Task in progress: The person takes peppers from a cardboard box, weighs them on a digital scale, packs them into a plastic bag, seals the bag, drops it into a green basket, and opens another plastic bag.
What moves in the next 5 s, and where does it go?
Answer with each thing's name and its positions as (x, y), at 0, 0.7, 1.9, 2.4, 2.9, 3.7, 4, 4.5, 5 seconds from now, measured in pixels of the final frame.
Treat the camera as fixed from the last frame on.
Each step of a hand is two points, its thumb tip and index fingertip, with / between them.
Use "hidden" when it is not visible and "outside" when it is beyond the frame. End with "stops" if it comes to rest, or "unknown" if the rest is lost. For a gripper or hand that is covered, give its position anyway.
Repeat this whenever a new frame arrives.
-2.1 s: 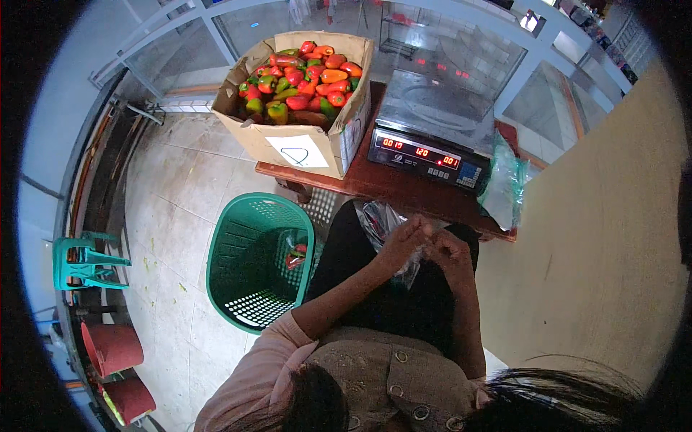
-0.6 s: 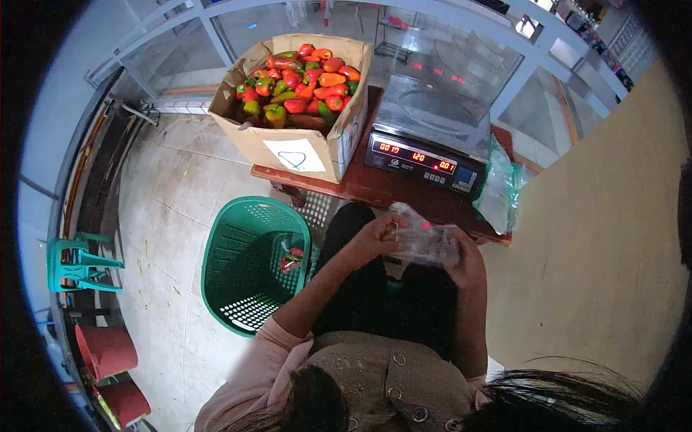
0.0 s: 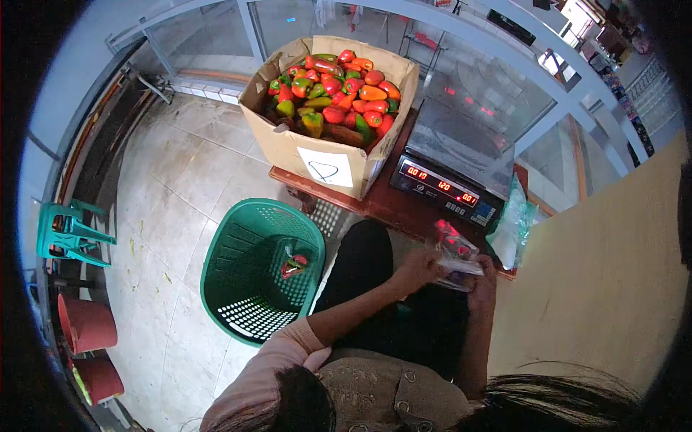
clear plastic bag: (456, 259) (447, 244) (452, 256) stops
long dark red pepper: (329, 68) (329, 68) (329, 68) (336, 70) (349, 95) (361, 92) (461, 104) (478, 141) (476, 150)
yellow-green pepper: (313, 124) (313, 124) (313, 124) (313, 124) (313, 124) (335, 94) (446, 102) (469, 140) (463, 140)
left hand: (446, 267)/(440, 266) (425, 258)/(423, 251) (438, 246)/(438, 239) (443, 250)/(444, 243) (440, 247)/(439, 238) (436, 246)/(435, 239) stops
right hand: (474, 264)/(476, 260) (476, 254)/(482, 244) (378, 87)/(374, 76) (342, 73)/(325, 68) (348, 109)/(352, 92) (349, 111)/(350, 107) (448, 116)/(456, 110) (468, 142)/(479, 141) (474, 129)/(480, 127)

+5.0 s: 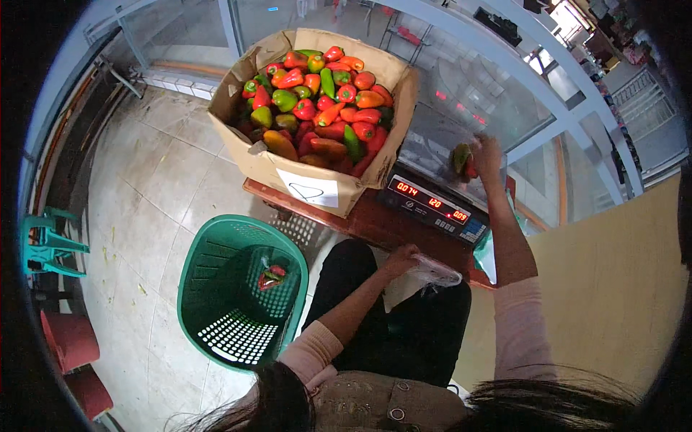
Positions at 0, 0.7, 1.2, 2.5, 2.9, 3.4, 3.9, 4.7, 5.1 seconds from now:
clear plastic bag: (432, 273) (435, 273) (430, 275) (427, 276) (426, 279) stops
green pepper: (353, 144) hidden hidden (345, 128) (430, 106) (442, 160) (445, 151) (443, 127) (439, 127)
plump red pepper: (331, 131) (331, 131) (328, 134) (349, 99) (442, 85) (440, 139) (486, 130) (483, 171) (483, 171)
right hand: (466, 138)/(473, 136) (352, 145)/(331, 122) (343, 153)/(331, 130) (347, 121)/(344, 90) (433, 105)/(431, 75) (448, 157)/(431, 130) (468, 141)/(480, 131) (431, 141)/(440, 126) (440, 126)/(443, 109)

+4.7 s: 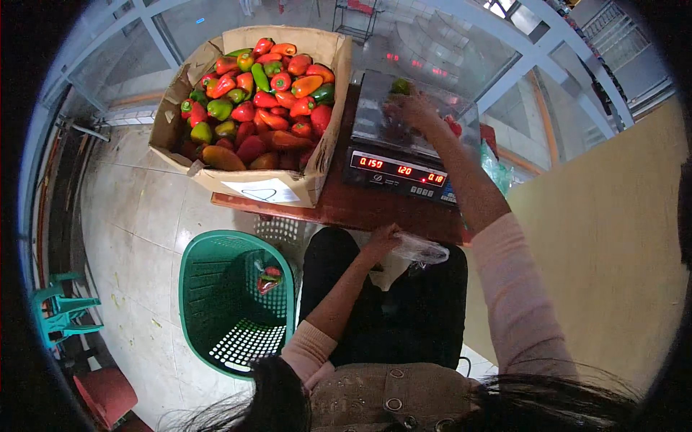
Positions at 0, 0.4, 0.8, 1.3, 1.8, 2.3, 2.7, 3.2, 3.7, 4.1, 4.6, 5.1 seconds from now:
green pepper: (401, 89) (398, 90) (409, 114) (405, 107) stops
slim orange-red pepper: (289, 140) (289, 140) (289, 140) (289, 140) (289, 140) (287, 134) (278, 122) (304, 58) (452, 98) (445, 106) stops
right hand: (390, 106)/(398, 89) (398, 89)/(399, 71) (415, 108)/(403, 98) (415, 90)/(407, 79) (385, 75)/(376, 71) (299, 130)/(292, 123) (272, 118)/(285, 115) (306, 63)/(321, 56) (448, 99)/(459, 99) (445, 106)/(451, 96) (443, 107)/(450, 93) (445, 107)/(446, 93)

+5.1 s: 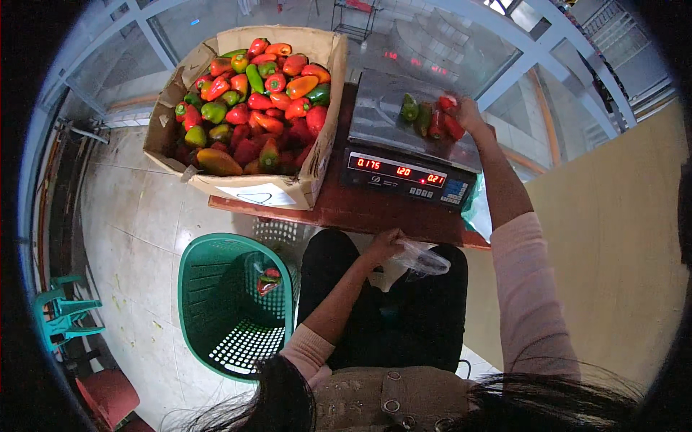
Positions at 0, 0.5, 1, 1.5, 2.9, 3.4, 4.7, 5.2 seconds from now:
clear plastic bag: (417, 261) (417, 259) (419, 253) (403, 218) (413, 219) (397, 245) (410, 249) (401, 249)
long dark red pepper: (436, 124) (438, 122) (440, 120) (470, 185) (428, 231) hidden hidden hidden
yellow-green pepper: (424, 119) (424, 119) (424, 119) (424, 119) (424, 119) (432, 101) (449, 248) hidden
green pepper: (410, 108) (410, 108) (410, 108) (410, 108) (410, 108) (410, 108) (442, 257) (423, 262)
plump red pepper: (452, 126) (455, 136) (459, 148) (462, 161) (420, 222) hidden hidden hidden
slim orange-red pepper: (448, 104) (447, 109) (447, 107) (459, 145) (415, 216) hidden hidden hidden
left hand: (405, 248)/(403, 240) (403, 247)/(403, 237) (404, 241)/(402, 235) (387, 203)/(383, 202) (397, 193)/(397, 200) (401, 228)/(397, 235) (419, 221)/(414, 232) (431, 232)/(432, 229)
right hand: (447, 107)/(448, 92) (429, 127)/(443, 102) (432, 122)/(446, 97) (459, 169)/(453, 137) (439, 155)/(440, 142) (420, 105)/(427, 96) (434, 260)/(443, 226) (412, 255)/(418, 229)

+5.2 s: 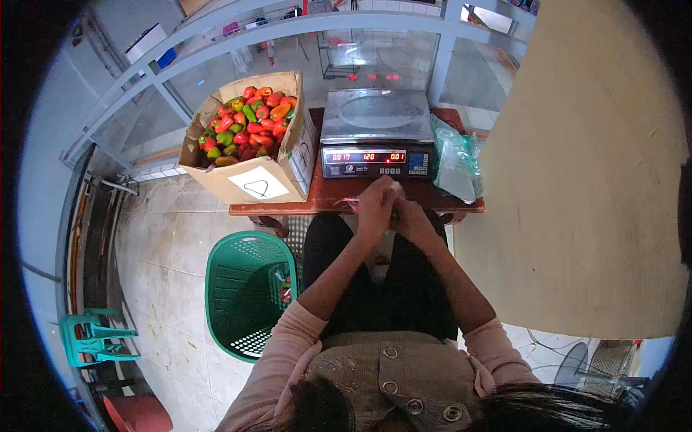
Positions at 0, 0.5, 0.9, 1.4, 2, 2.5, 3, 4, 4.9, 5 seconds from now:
clear plastic bag: (373, 211) (376, 196) (372, 183) (363, 196) (364, 184) (376, 179) (378, 215) (393, 188) (371, 196) (371, 193)
green pepper: (381, 205) (366, 212) (357, 188) (355, 208) (345, 200) hidden hidden hidden hidden hidden
left hand: (390, 188)/(391, 186) (354, 175)/(355, 175) (347, 165)/(347, 162) (328, 173)/(335, 167) (358, 165)/(349, 140) (387, 185)/(392, 180) (357, 106)/(366, 119) (387, 173)/(392, 185) (373, 183)/(371, 184) (367, 187)/(368, 183)
right hand: (386, 216)/(387, 194) (398, 195)/(398, 185) (399, 170)/(396, 159) (388, 176)/(388, 165) (372, 167)/(366, 155) (396, 185)/(390, 142) (372, 214)/(369, 202) (392, 149)/(394, 145) (375, 173)/(372, 165) (380, 180)/(381, 176)

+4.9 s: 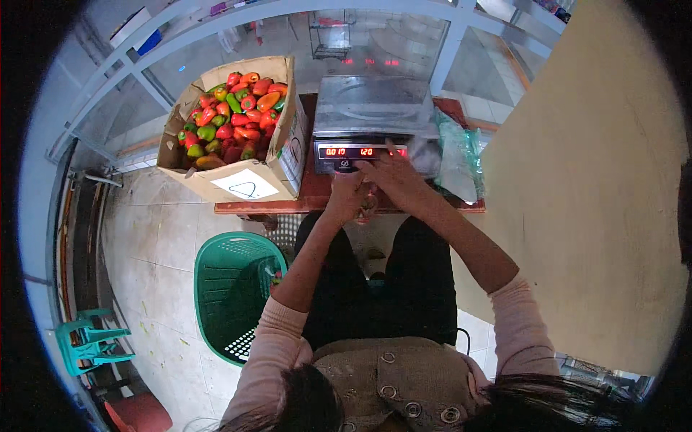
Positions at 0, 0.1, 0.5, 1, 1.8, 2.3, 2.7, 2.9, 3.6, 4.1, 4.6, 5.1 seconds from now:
clear plastic bag: (370, 199) (369, 195) (360, 207) (365, 193) (372, 196) (401, 191) (385, 235) (428, 216) (407, 177) (419, 180) (405, 243) (409, 185)
green pepper: hidden hidden hidden (362, 208) (374, 208) (413, 169) (407, 175) (403, 178) (394, 188) (403, 200) (414, 247) hidden
left hand: (371, 183)/(369, 184) (365, 188)/(366, 183) (366, 206)/(365, 198) (363, 192)/(365, 179) (369, 174)/(366, 172) (374, 163)/(371, 160) (399, 206)/(399, 198) (394, 168)/(393, 165) (379, 167)/(374, 168) (391, 160)/(387, 163) (396, 213)/(395, 206) (387, 177)/(383, 175)
right hand: (375, 174)/(371, 166) (380, 182)/(381, 177) (407, 197)/(413, 199) (439, 192)/(439, 190) (408, 198)/(411, 195) (384, 211)/(375, 222) (449, 193)/(446, 189) (384, 189)/(375, 193) (380, 201)/(371, 211) (394, 182)/(387, 187) (411, 210)/(410, 200) (391, 194)/(379, 194)

